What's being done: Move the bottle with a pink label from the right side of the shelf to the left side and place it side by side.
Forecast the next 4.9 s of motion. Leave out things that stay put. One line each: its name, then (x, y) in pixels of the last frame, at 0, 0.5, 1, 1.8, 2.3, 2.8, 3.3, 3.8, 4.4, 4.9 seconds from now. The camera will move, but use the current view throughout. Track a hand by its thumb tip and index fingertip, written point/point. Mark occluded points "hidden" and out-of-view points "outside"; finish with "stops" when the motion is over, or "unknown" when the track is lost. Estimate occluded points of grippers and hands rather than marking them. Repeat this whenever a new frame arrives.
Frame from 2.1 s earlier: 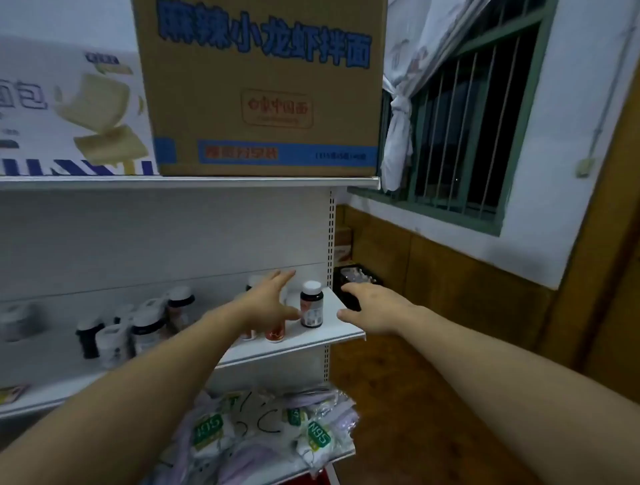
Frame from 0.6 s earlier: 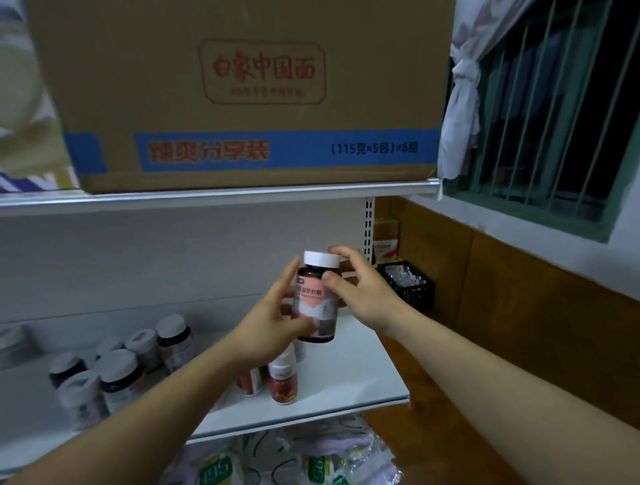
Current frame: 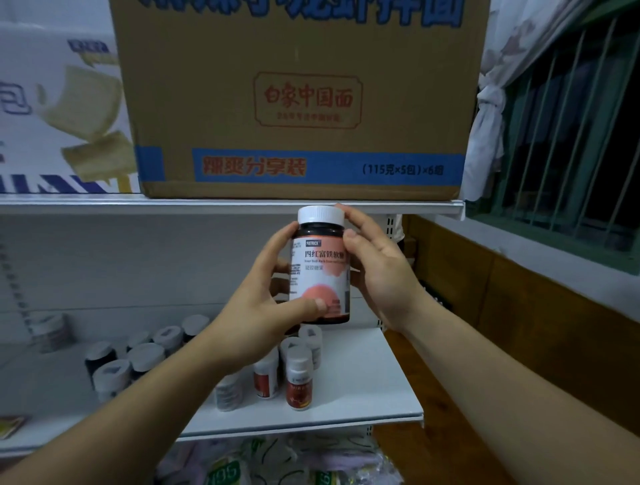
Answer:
dark bottle with pink label: (320, 265) (238, 281) outside outside outside outside outside outside outside outside
left hand: (327, 306)/(303, 218) (241, 315)/(224, 235) outside outside outside outside outside outside outside outside
right hand: (342, 231)/(331, 206) (251, 255)/(251, 216) outside outside outside outside outside outside outside outside

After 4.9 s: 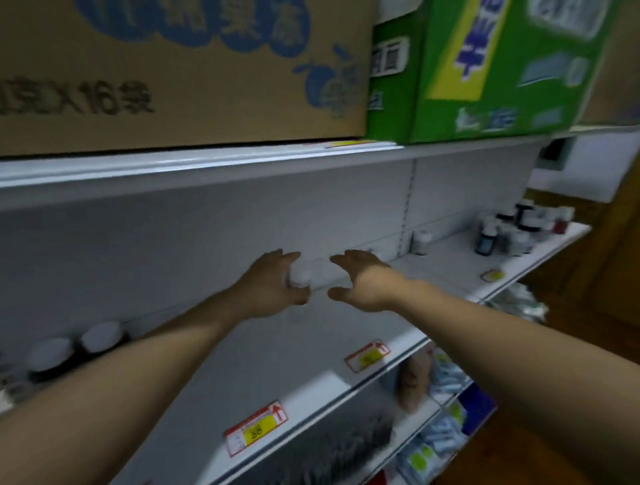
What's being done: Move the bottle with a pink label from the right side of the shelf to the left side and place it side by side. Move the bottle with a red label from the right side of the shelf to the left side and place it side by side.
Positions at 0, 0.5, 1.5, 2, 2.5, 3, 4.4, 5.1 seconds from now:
white bottle with red label: (563, 221) (563, 221) (563, 221) (563, 221) (566, 220) (615, 183) (635, 182) (558, 232)
left hand: (314, 294)/(302, 252) (552, 263)/(534, 228) (612, 211)/(602, 192) (584, 211)/(578, 193) (570, 213)/(566, 203) (631, 192)/(625, 164) outside (578, 243)/(575, 204)
right hand: (325, 289)/(331, 250) (588, 268)/(588, 235) (639, 211)/outside (600, 206)/(595, 195) (572, 211)/(566, 205) (618, 169)/(615, 163) outside (569, 225)/(563, 197)

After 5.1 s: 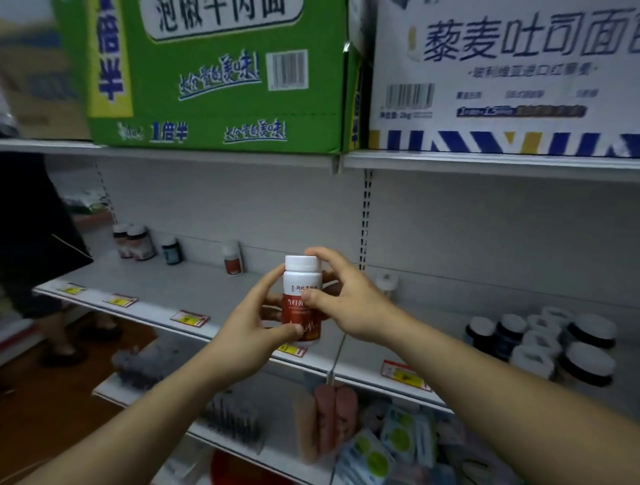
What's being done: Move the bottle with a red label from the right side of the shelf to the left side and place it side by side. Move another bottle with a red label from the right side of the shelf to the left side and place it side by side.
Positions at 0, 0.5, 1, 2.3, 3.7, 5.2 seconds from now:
white bottle with red label: (302, 298) (258, 264) (232, 261) (246, 261) hidden hidden
left hand: (303, 324)/(293, 261) (250, 277)/(248, 239) (221, 266)/(226, 248) (227, 256)/(228, 243) (457, 348)/(495, 299) outside
right hand: (299, 291)/(299, 248) (255, 256)/(256, 232) (229, 259)/(234, 242) (245, 261)/(248, 246) (487, 393)/(542, 348) outside

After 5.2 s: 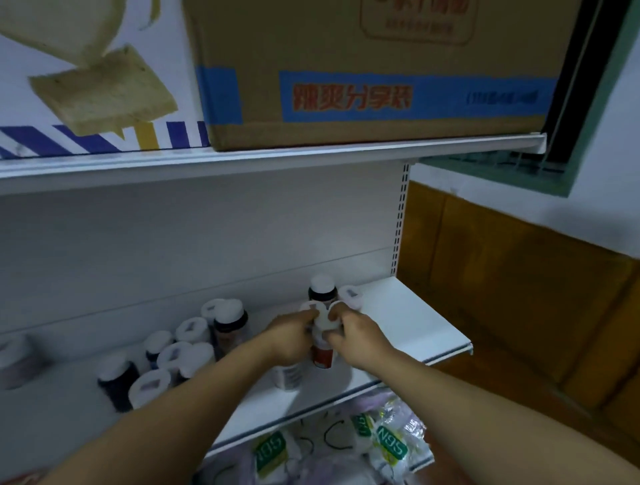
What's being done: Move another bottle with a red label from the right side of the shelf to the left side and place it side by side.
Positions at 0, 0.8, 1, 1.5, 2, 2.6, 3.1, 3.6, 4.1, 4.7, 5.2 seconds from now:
white bottle with red label: (323, 339) (86, 467) hidden hidden hidden hidden outside outside outside outside outside
left hand: (323, 330)/(324, 316) (183, 443)/(155, 319) outside unknown
right hand: (326, 331)/(330, 312) (169, 328)/(170, 311) (57, 384)/(59, 355) outside outside unknown

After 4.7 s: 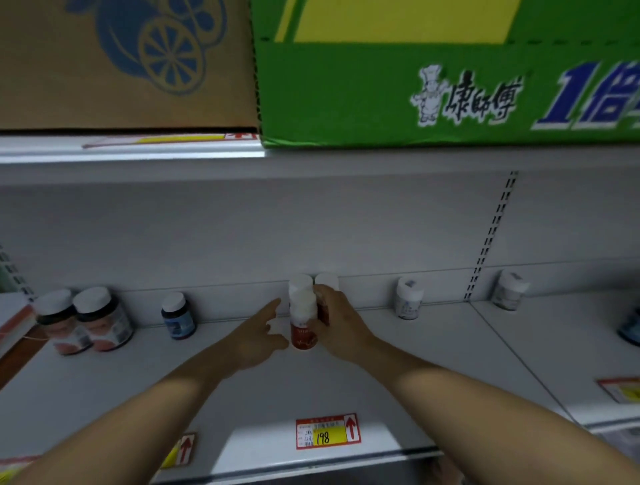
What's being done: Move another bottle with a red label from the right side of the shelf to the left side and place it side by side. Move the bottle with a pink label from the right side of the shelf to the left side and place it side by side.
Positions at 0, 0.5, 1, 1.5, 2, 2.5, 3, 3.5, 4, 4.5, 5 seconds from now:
left hand: (288, 343)/(279, 298) (390, 320)/(385, 266) outside outside outside outside outside outside outside outside outside
right hand: (305, 320)/(311, 298) (424, 327)/(429, 285) outside outside outside outside outside outside outside outside outside

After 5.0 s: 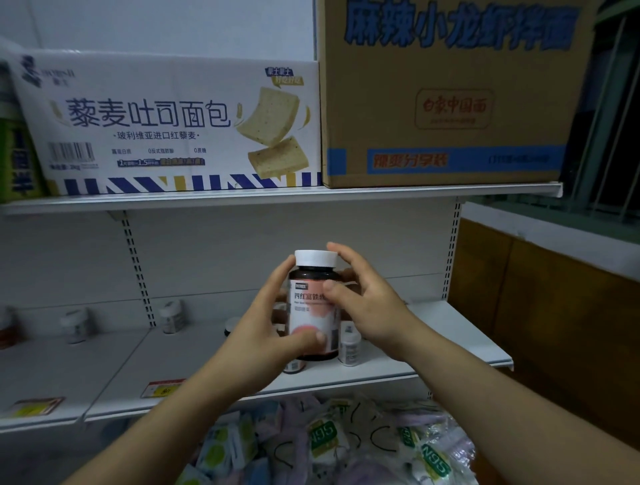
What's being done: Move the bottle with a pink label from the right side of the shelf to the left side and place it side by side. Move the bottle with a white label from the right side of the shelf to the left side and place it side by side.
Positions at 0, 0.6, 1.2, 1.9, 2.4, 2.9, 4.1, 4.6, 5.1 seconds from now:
dark bottle with pink label: (314, 305) (282, 341) outside outside outside outside outside outside hidden
left hand: (327, 331)/(304, 249) (279, 365)/(269, 288) outside outside outside outside outside outside outside
right hand: (320, 278)/(322, 240) (305, 306)/(292, 277) outside outside outside outside outside outside outside

